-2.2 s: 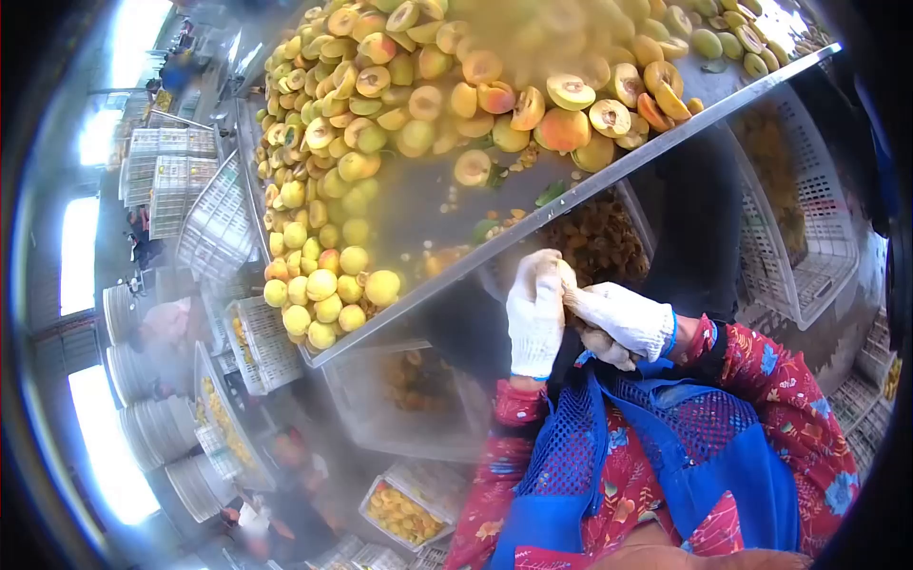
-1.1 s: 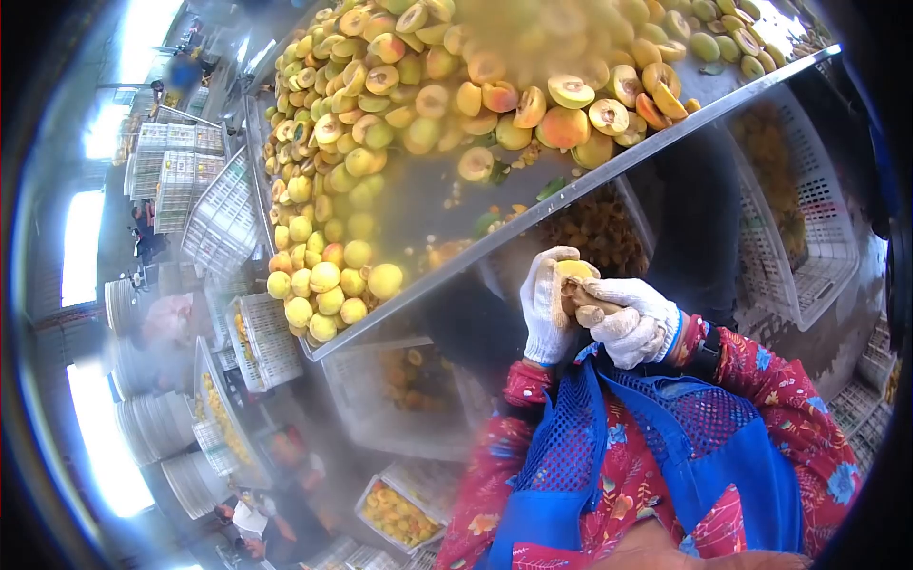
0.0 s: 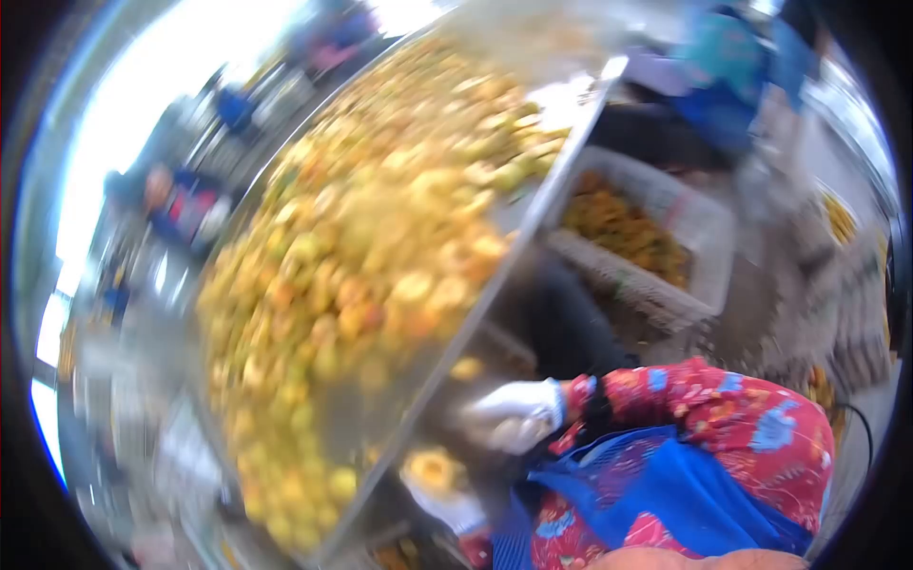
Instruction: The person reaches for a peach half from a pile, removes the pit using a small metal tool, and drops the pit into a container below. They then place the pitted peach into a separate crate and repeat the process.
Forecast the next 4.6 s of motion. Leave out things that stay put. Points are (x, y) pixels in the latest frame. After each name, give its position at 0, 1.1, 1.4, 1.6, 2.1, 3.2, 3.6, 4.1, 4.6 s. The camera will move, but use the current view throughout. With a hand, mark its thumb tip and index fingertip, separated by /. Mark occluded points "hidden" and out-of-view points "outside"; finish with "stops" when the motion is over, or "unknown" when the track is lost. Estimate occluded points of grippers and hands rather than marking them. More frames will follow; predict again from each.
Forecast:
small metal pitting tool: hidden (473, 418) (477, 411) (479, 407) (469, 363) (429, 386) (414, 394) (433, 427) (446, 438)
yellow peach half: (432, 470) (389, 498) (381, 545) hidden hidden hidden hidden hidden hidden
yellow peach half: hidden hidden hidden hidden hidden (310, 369) (370, 410) (416, 426) (427, 436)
left hand: (408, 467)/(422, 454) (386, 502)/(369, 500) (377, 548)/(371, 550) outside (344, 423)/(325, 409) (328, 358)/(301, 354) (350, 414)/(367, 397) (388, 432)/(409, 414) (405, 439)/(419, 423)
right hand: (466, 410)/(496, 420) (482, 415)/(500, 429) (486, 410)/(507, 426) (488, 405)/(508, 422) (484, 389)/(488, 381) (392, 318)/(373, 301) (424, 418)/(415, 391) (447, 437)/(455, 424) (458, 453)/(463, 438)

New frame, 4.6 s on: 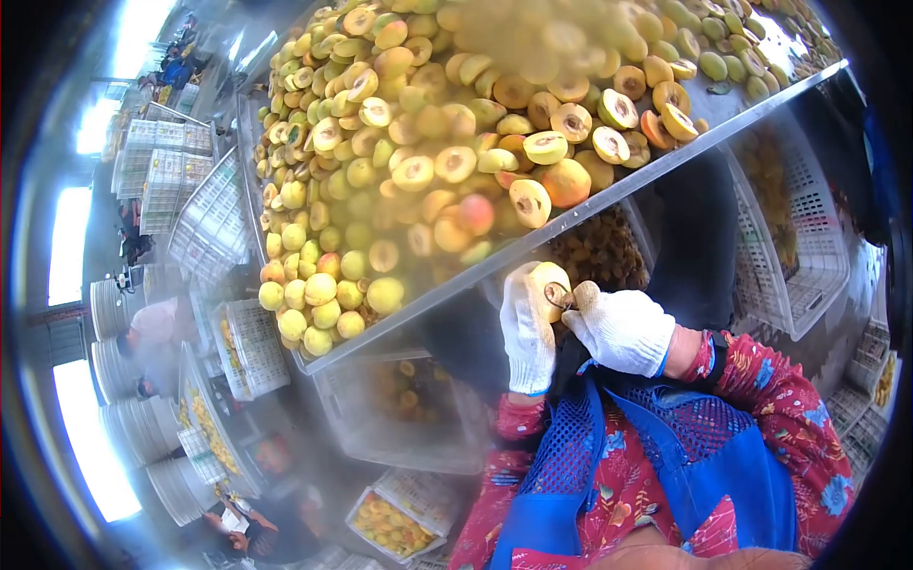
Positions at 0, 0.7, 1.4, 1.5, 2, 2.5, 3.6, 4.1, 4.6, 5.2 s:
small metal pitting tool: (564, 299) (563, 260) (570, 308) (571, 308) (572, 308) (569, 301) hidden hidden hidden hidden
yellow peach half: (548, 289) (559, 279) (551, 300) (552, 301) (555, 301) (562, 289) (566, 298) (549, 298) hidden hidden
left hand: (525, 283)/(540, 266) (552, 277)/(563, 261) (518, 291)/(532, 271) (527, 293)/(535, 271) (523, 283)/(544, 259) (546, 282)/(553, 267) (553, 288)/(560, 276) (544, 294)/(538, 273) unknown
right hand: (570, 325)/(582, 309) (569, 296)/(568, 284) (581, 326)/(590, 325) (579, 330)/(585, 327) (575, 323)/(573, 323) (575, 312)/(589, 352) (583, 305)/(593, 336) (575, 305)/(595, 334) unknown

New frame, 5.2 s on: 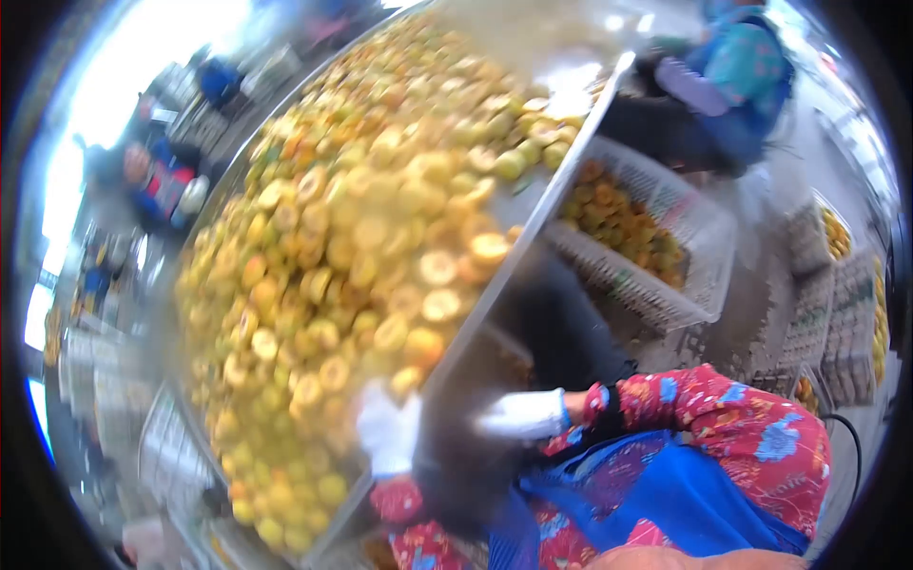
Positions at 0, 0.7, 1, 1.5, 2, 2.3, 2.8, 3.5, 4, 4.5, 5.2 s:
small metal pitting tool: hidden (448, 434) (444, 436) (453, 413) (448, 452) (452, 459) (465, 481) (460, 450) (457, 430) (427, 441) (443, 442)
yellow-orange peach half: (405, 382) (430, 434) (433, 435) (408, 451) (427, 458) (439, 460) (462, 465) hidden hidden hidden hidden
red-blushed peach half: (360, 407) (360, 407) (360, 407) (360, 407) (360, 407) (360, 407) (360, 407) (360, 407) (379, 423) (405, 442) (427, 438)
left hand: (404, 397)/(378, 382) (401, 436)/(415, 415) (419, 435)/(419, 425) (413, 454)/(403, 438) (422, 459)/(417, 444) (408, 461)/(427, 441) (435, 471)/(449, 452) (359, 526)/(346, 534) (357, 410)/(344, 401) (363, 439)/(399, 420) (401, 431)/(422, 420)
right hand: (480, 428)/(493, 442) (456, 448)/(468, 437) (448, 449)/(472, 460) (462, 428)/(476, 432) (458, 467)/(471, 451) (460, 472)/(477, 458) (471, 480)/(500, 495) (451, 440)/(454, 458) (466, 426)/(458, 427) (435, 460)/(439, 445) (446, 455)/(461, 448)

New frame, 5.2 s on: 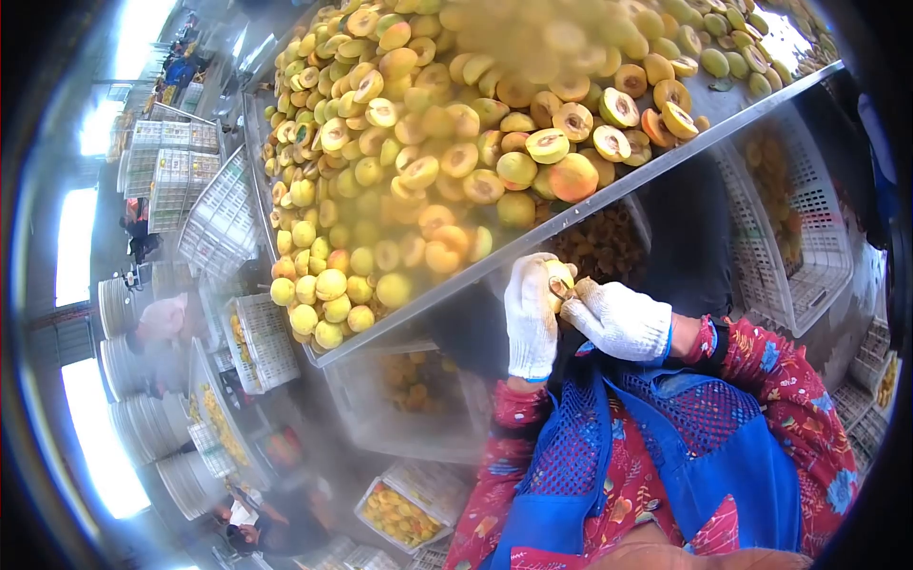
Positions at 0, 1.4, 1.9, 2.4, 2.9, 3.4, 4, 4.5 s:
small metal pitting tool: (565, 292) (567, 311) (547, 293) (528, 320) (527, 331) (547, 300) (570, 262) (563, 290)
orange peach half: (449, 244) (449, 244) (453, 275) (514, 313) (524, 319) hidden hidden hidden
yellow-orange peach half: hidden hidden (464, 216) (464, 216) (464, 216) (464, 216) (483, 247) (544, 289)
left hand: (535, 261)/(556, 258) (427, 324)/(400, 325) (431, 262)/(450, 246) (479, 288)/(520, 288) (485, 301)/(524, 294) (423, 286)/(403, 282) (482, 238)/(472, 219) (508, 268)/(541, 259)
right hand: (566, 310)/(576, 307) (581, 322)/(571, 318) (557, 317)/(565, 315) (527, 342)/(547, 340) (548, 324)/(551, 364) (565, 300)/(550, 294) (585, 286)/(588, 287) (569, 315)/(587, 303)

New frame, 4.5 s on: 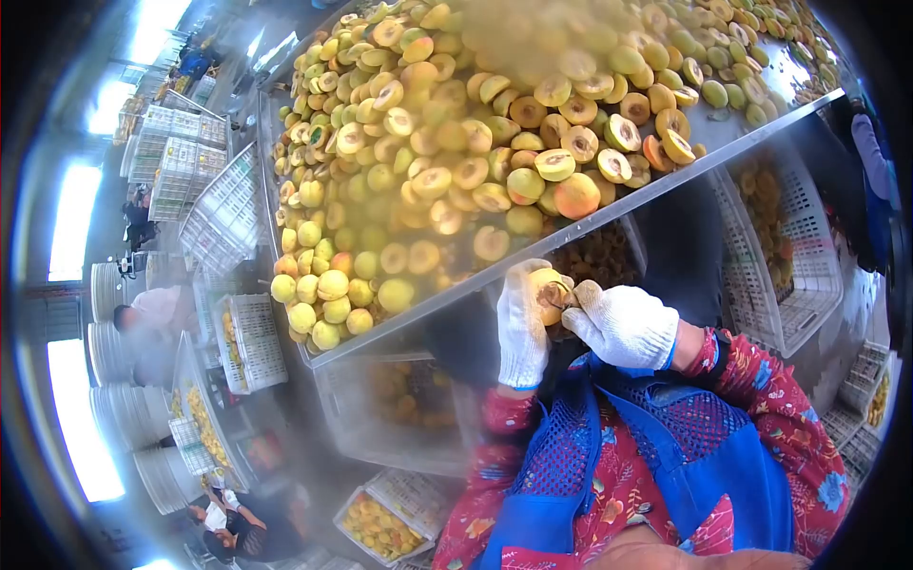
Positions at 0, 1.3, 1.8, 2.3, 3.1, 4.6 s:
yellow-orange peach half: (548, 294) (476, 340) hidden hidden hidden hidden
yellow peach half: (424, 258) (424, 258) (435, 240) (529, 291) (525, 299) hidden
yellow peach half: (491, 242) (491, 242) (491, 242) (491, 242) (491, 242) (551, 302)
left hand: (516, 271)/(546, 266) (453, 327)/(462, 326) (444, 239)/(424, 244) (497, 269)/(528, 267) (499, 291)/(528, 288) (527, 288)/(546, 283)
right hand: (571, 319)/(587, 310) (575, 287)/(583, 318) (571, 304)/(583, 319) (555, 319)/(563, 313) (582, 295)/(593, 331) (564, 329)/(570, 334)

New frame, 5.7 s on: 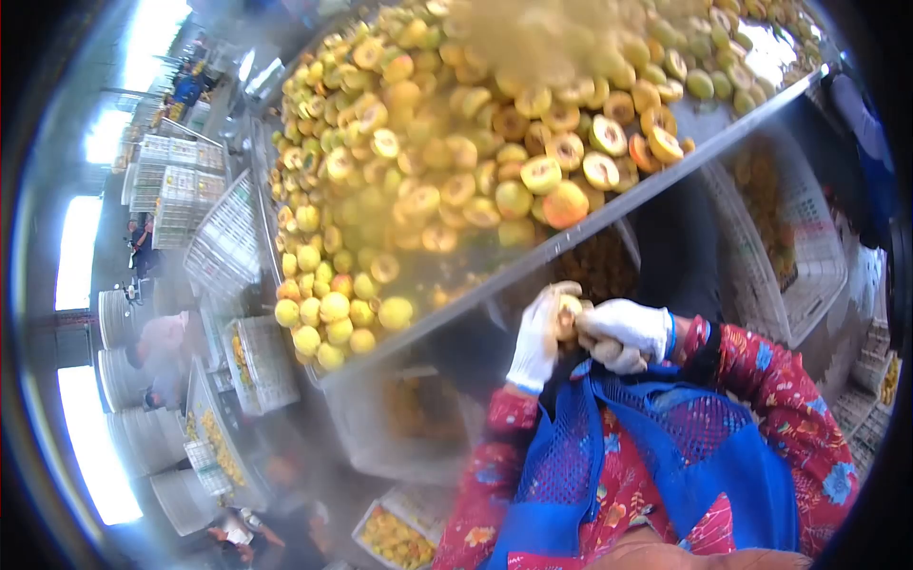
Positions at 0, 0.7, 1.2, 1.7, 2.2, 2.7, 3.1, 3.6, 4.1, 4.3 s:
left hand: (552, 294)/(576, 299) (548, 290)/(569, 295) (549, 300)/(565, 300) (549, 298)/(563, 293) (530, 288)/(562, 288) (552, 292)/(568, 296) (527, 285)/(561, 288) (553, 297)/(563, 298) (535, 292)/(564, 297) (512, 290)/(543, 287)
right hand: (577, 316)/(592, 346) (573, 320)/(591, 351) (571, 328)/(588, 355) (568, 318)/(583, 348) (572, 309)/(578, 335) (575, 312)/(579, 339) (575, 307)/(580, 331) (574, 317)/(579, 342) (570, 317)/(575, 342) (570, 310)/(573, 338)

